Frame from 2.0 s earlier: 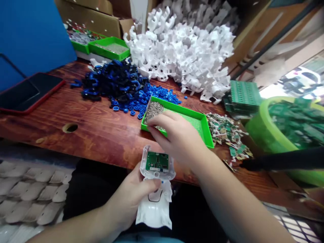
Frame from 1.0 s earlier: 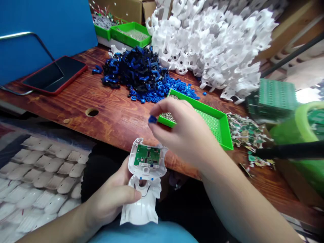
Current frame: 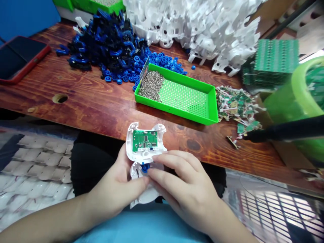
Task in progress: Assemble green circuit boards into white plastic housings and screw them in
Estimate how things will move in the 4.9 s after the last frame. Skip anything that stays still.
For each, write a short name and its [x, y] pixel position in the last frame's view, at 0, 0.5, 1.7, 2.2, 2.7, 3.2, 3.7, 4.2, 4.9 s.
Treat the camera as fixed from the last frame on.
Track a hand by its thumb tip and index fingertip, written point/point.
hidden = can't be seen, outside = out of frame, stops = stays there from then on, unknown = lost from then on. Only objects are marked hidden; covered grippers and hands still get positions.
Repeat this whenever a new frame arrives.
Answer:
white plastic housing with green board: [144, 159] [147, 160] [148, 148] [160, 142] [173, 136] stops
small blue plastic ring: [145, 167] [148, 169] [146, 154] [157, 148] [169, 142] stops
small green circuit board with wires: [232, 142] [232, 142] [232, 142] [235, 141] [234, 158] [204, 205] [192, 195] [189, 201] [188, 208]
left hand: [158, 171]/[149, 143] [159, 180]/[154, 144] [164, 157]/[153, 136] unknown
right hand: [157, 180]/[150, 170] [153, 179]/[150, 172] [255, 164]/[260, 161] [237, 148]/[234, 146] [232, 167]/[231, 164] [202, 214]/[207, 204] [198, 197]/[200, 193] [193, 203]/[196, 197] [180, 226]/[191, 180]

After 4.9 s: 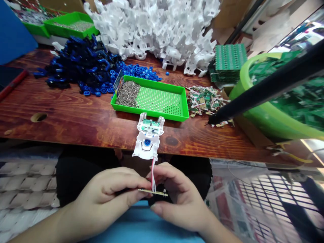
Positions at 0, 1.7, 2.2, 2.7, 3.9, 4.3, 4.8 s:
small green circuit board with wires: [153, 192] hidden [166, 155] [158, 157] [146, 168] [147, 166] [145, 164]
black and blue plastic piece: hidden hidden [107, 121] hidden [137, 168] [140, 167] [137, 164]
left hand: [142, 193]/[154, 194] [84, 83]/[81, 87] [97, 124]/[99, 118] [146, 178]/[160, 170] [138, 174]/[151, 157] [139, 174]/[151, 153] [138, 169]/[149, 151]

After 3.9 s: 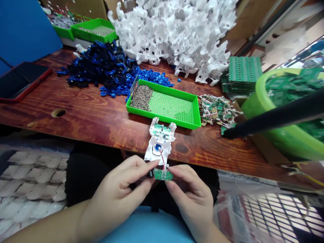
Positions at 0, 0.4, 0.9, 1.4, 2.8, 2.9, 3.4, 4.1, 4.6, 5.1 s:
small green circuit board with wires: [163, 175] [164, 172] [160, 171] [158, 167] [148, 178] [150, 188] [153, 207] [151, 175] [153, 168] [154, 169]
black and blue plastic piece: [151, 173] [154, 173] [151, 168] [151, 165] [144, 176] [145, 183] [150, 188] [142, 175] [146, 165] [148, 166]
left hand: [150, 179]/[167, 163] [152, 180]/[168, 160] [151, 174]/[164, 158] [148, 169]/[161, 159] [136, 181]/[152, 166] [135, 192]/[151, 176] [131, 214]/[148, 198] [140, 180]/[153, 161] [144, 173]/[158, 154] [144, 173]/[158, 152]
right hand: [168, 181]/[171, 170] [168, 180]/[170, 170] [166, 181]/[165, 171] [166, 176]/[164, 168] [160, 183]/[160, 171] [163, 187]/[163, 175] [167, 202]/[156, 197] [159, 185]/[157, 170] [160, 178]/[158, 173] [158, 179]/[157, 174]

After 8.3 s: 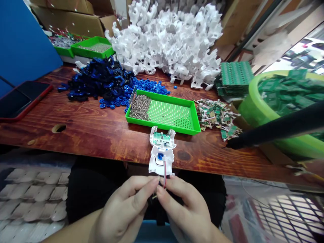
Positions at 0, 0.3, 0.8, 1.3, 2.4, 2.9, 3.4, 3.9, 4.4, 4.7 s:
white plastic housing with green board: [161, 150] [161, 150] [161, 150] [161, 150] [162, 156] [160, 163] [155, 166] [157, 174] [162, 176] [161, 176]
small green circuit board with wires: [158, 189] [151, 185] [153, 177] [158, 177] [163, 165] [159, 173] [155, 174] [159, 184] [160, 188] [161, 186]
black and blue plastic piece: hidden [147, 187] [147, 175] [157, 185] [164, 173] [157, 178] [157, 181] [151, 189] [154, 192] [154, 191]
left hand: [143, 200]/[163, 181] [145, 193]/[159, 170] [145, 175]/[152, 161] [152, 181]/[159, 166] [165, 176]/[162, 158] [164, 173]/[159, 157] [161, 178]/[158, 160] [159, 188]/[156, 166] [162, 191]/[165, 169] [161, 189]/[166, 166]
right hand: [162, 201]/[157, 185] [165, 194]/[153, 178] [156, 196]/[161, 178] [164, 191]/[167, 175] [174, 178]/[167, 161] [171, 185]/[164, 172] [172, 189]/[167, 167] [170, 193]/[167, 186] [171, 193]/[170, 191] [171, 188]/[168, 185]

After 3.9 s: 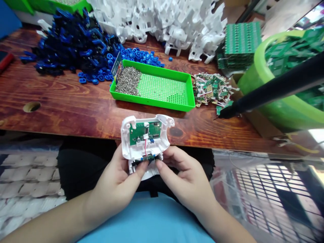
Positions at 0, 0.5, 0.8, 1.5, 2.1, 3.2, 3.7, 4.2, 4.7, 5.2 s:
white plastic housing with green board: [145, 148] [150, 150] [150, 150] [151, 148] [159, 135] [157, 130] [155, 132] [156, 134] stops
small green circuit board with wires: [148, 157] [149, 161] [150, 160] [150, 157] [159, 140] [157, 136] [155, 137] [156, 139] stops
black and blue plastic piece: [139, 163] [142, 165] [143, 164] [144, 161] [162, 148] [157, 139] [155, 140] [156, 142] [155, 142] [157, 143]
black electric screwdriver: [276, 89] [276, 89] [276, 89] [276, 89] hidden outside [246, 51] [230, 66] [230, 75] [231, 78]
left hand: [148, 161]/[145, 141] [151, 164]/[155, 144] [151, 162]/[156, 141] [151, 159]/[155, 140] [164, 141]/[166, 134] [166, 133]/[163, 130] [163, 134]/[164, 131] [162, 137]/[164, 132] [163, 136]/[163, 130] [164, 137]/[162, 129]
right hand: [159, 165]/[155, 159] [159, 165]/[158, 163] [159, 161]/[156, 158] [153, 157]/[155, 153] unknown

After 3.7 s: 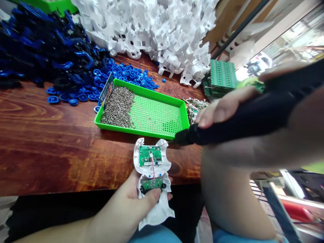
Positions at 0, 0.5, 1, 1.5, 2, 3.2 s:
white plastic housing with green board: [153, 178] [153, 180] [153, 181] [153, 181] [140, 171] [139, 169]
small green circuit board with wires: [152, 184] [152, 185] [152, 187] [153, 187] [145, 179] [136, 180]
black and blue plastic piece: [152, 189] [153, 191] [152, 192] [154, 193] [142, 191] hidden
black electric screwdriver: [256, 115] [243, 128] [243, 137] [248, 146] [292, 187] hidden
left hand: [163, 185]/[161, 171] [162, 187]/[160, 170] [163, 189]/[160, 170] [164, 189]/[158, 165] [162, 197]/[125, 145] [142, 194]/[149, 191]

